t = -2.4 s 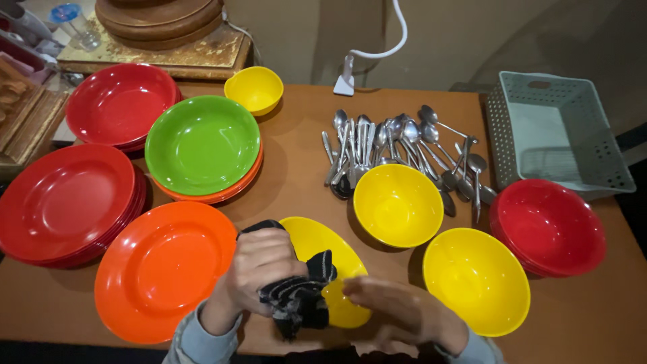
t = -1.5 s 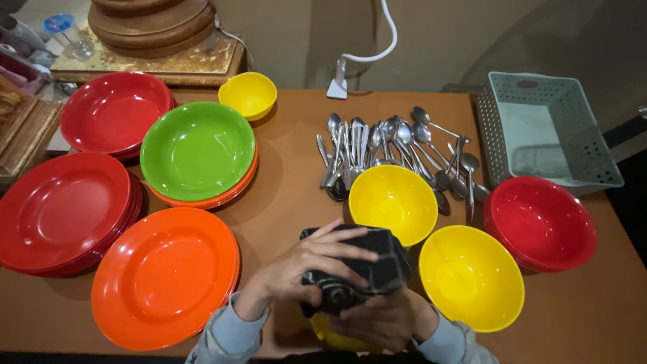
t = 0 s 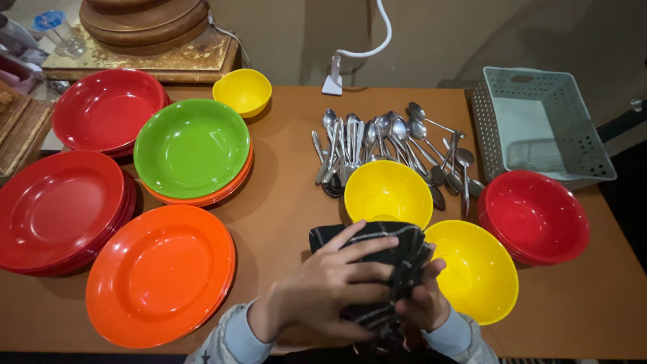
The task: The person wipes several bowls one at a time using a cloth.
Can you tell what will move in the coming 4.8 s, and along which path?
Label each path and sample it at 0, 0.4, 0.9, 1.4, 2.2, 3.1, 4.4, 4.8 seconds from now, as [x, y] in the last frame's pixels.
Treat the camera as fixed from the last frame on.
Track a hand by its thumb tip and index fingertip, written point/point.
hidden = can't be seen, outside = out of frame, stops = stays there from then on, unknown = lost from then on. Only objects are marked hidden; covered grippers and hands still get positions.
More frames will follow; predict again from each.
black checked cloth: [379, 273] [357, 257] [353, 279] [327, 245] [302, 238] [327, 245] [318, 263] [288, 229]
yellow plastic bowl: hidden [385, 287] [380, 319] [384, 269] [369, 268] [454, 266] [468, 271] [468, 271]
left hand: [370, 331]/[382, 297] [345, 283]/[360, 248] [342, 331]/[367, 301] [330, 255]/[331, 240] [315, 263]/[314, 237] [405, 267]/[417, 221] [337, 293]/[324, 233] [317, 242]/[302, 212]
right hand: [403, 302]/[422, 294] [385, 299]/[377, 294] [379, 315]/[373, 314] [403, 287]/[401, 273] [394, 268]/[417, 250] [489, 296]/[506, 253] [374, 248]/[365, 234] [381, 243]/[371, 234]

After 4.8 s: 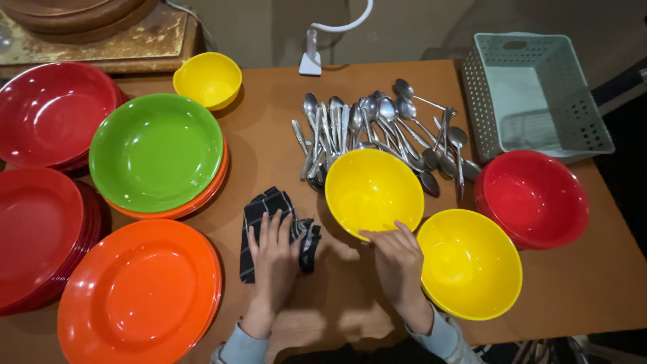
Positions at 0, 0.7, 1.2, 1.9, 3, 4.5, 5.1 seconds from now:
black checked cloth: [275, 233] [263, 240] [302, 244] [316, 283] [304, 313] [279, 259] [301, 255]
yellow plastic bowl: [374, 194] [328, 282] [313, 291] [310, 278] [298, 281] [312, 280] [299, 278]
left hand: [308, 242]/[289, 212] [264, 255]/[249, 221] [312, 268]/[328, 241] [318, 322]/[342, 298] [301, 352]/[329, 318] [293, 283]/[285, 247] [331, 288]/[321, 247]
right hand: [375, 242]/[364, 234] [365, 327]/[357, 317] [324, 313]/[336, 251] [329, 306]/[342, 240] [326, 283]/[335, 241] [316, 292]/[334, 244] [325, 279]/[340, 236]

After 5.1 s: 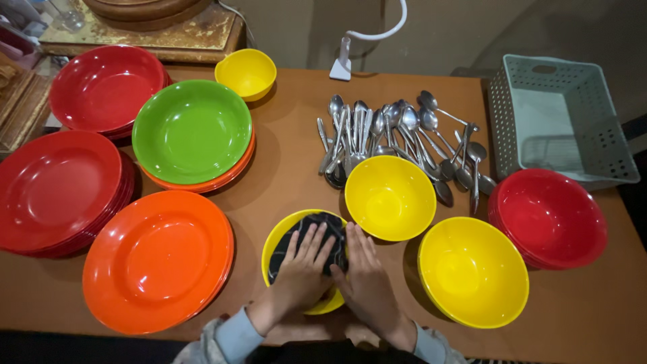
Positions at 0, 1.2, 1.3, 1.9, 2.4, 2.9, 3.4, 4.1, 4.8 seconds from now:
black checked cloth: [311, 243] [303, 256] [305, 250] [293, 270] [283, 267] [311, 284] [329, 288] [381, 260] [334, 233]
yellow plastic bowl: [307, 261] [313, 264] [314, 263] [313, 255] [320, 251] [361, 295] [367, 242] [403, 312] [369, 289]
left hand: [336, 278]/[331, 238] [330, 296]/[336, 276] [333, 279]/[335, 252] [289, 315]/[298, 280] [286, 294]/[293, 279] [293, 329]/[315, 310] [326, 342]/[332, 308] [392, 273]/[402, 236] [346, 253]/[358, 237]
right hand: [332, 265]/[351, 227] [331, 286]/[332, 240] [326, 295]/[332, 241] [352, 283]/[333, 244] [358, 303]/[327, 274] [349, 238]/[347, 220] [397, 219]/[384, 196] [404, 248]/[466, 249] [411, 272]/[425, 257]

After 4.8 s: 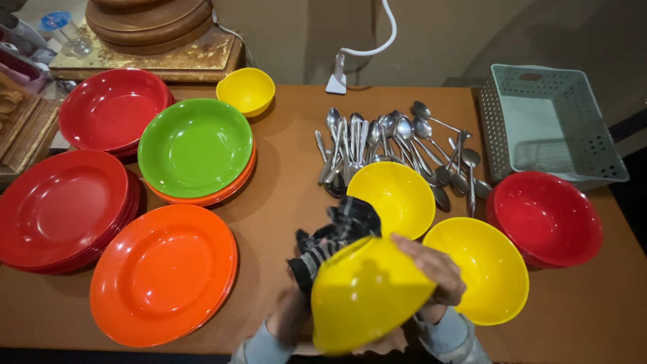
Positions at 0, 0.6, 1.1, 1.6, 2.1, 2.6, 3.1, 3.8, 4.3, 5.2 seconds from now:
black checked cloth: [334, 241] [366, 299] [365, 271] [317, 237] [354, 292] [365, 279] [327, 232] [323, 247] [279, 244] [279, 244]
yellow plastic bowl: [369, 293] [379, 268] [351, 319] [374, 276] [369, 261] [350, 325] [362, 286] [367, 277] [358, 253] [457, 263]
left hand: [346, 260]/[358, 244] [336, 347]/[366, 305] [378, 270]/[379, 253] [320, 265]/[320, 246] [354, 337]/[363, 288] [366, 287]/[381, 258] [324, 238]/[330, 232] [328, 241]/[316, 221] [325, 286]/[282, 236] [406, 248]/[408, 213]
right hand: [408, 273]/[421, 258] [394, 288]/[395, 276] [375, 313]/[365, 321] [416, 282]/[409, 270] [384, 281]/[401, 260] [375, 305]/[372, 318] [391, 300]/[387, 287] [384, 305]/[371, 297] [412, 258]/[433, 240] [491, 266]/[508, 240]

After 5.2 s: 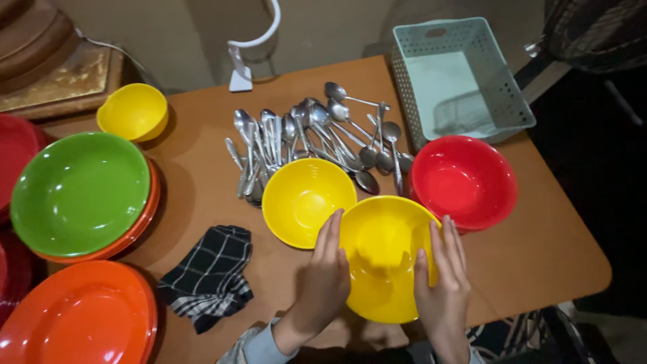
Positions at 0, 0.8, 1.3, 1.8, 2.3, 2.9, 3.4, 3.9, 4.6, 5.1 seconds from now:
black checked cloth: [210, 278] [210, 278] [210, 278] [210, 278] [215, 282] [208, 269] [258, 261] [275, 267] [270, 260] [265, 298]
yellow plastic bowl: [389, 259] [399, 258] [410, 265] stops
yellow plastic bowl: [308, 202] [308, 202] [311, 204] [300, 219] [287, 260] [287, 279] [270, 303] [274, 285] [276, 295] [272, 291]
left hand: [341, 252]/[336, 214] [367, 251]/[358, 218] [317, 259]/[321, 243] [297, 265]/[303, 258] [236, 274]/[206, 237] [208, 282]/[210, 254] [279, 299]/[285, 259] [306, 312]/[307, 283] [293, 279]/[292, 248] [286, 339]/[271, 315]
right hand: [423, 252]/[435, 222] [420, 255]/[433, 231] [370, 268]/[369, 236] [333, 268]/[317, 236] [324, 301]/[306, 298] [320, 316]/[300, 308] [282, 290]/[298, 240] [290, 285]/[306, 235] [295, 278]/[305, 233] [301, 274]/[298, 237]

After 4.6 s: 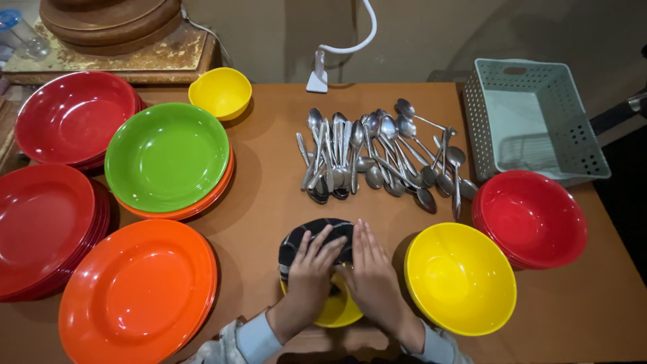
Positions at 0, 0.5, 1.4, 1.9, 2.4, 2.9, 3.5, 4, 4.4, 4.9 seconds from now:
black checked cloth: [315, 248] [304, 282] [332, 255] [316, 243] [312, 289] [329, 255] [322, 297] [327, 287] [318, 272] [302, 231]
yellow plastic bowl: [326, 278] [324, 272] [322, 270] [322, 274] [320, 263] [315, 269] [320, 260] [318, 262] [312, 262] [320, 255]
left hand: [334, 269]/[339, 240] [323, 324]/[307, 299] [361, 289]/[356, 253] [334, 265]/[338, 231] [325, 307]/[322, 303] [357, 279]/[342, 231] [319, 319]/[344, 320] [333, 317]/[361, 301] [328, 298]/[347, 278] [309, 252]/[313, 221]
right hand: [342, 268]/[360, 227] [349, 264]/[354, 229] [360, 280]/[369, 228] [332, 323]/[349, 242] [332, 325]/[361, 239] [336, 322]/[363, 242] [351, 286]/[365, 242] [346, 328]/[357, 258] [336, 317]/[338, 262] [326, 296]/[304, 292]

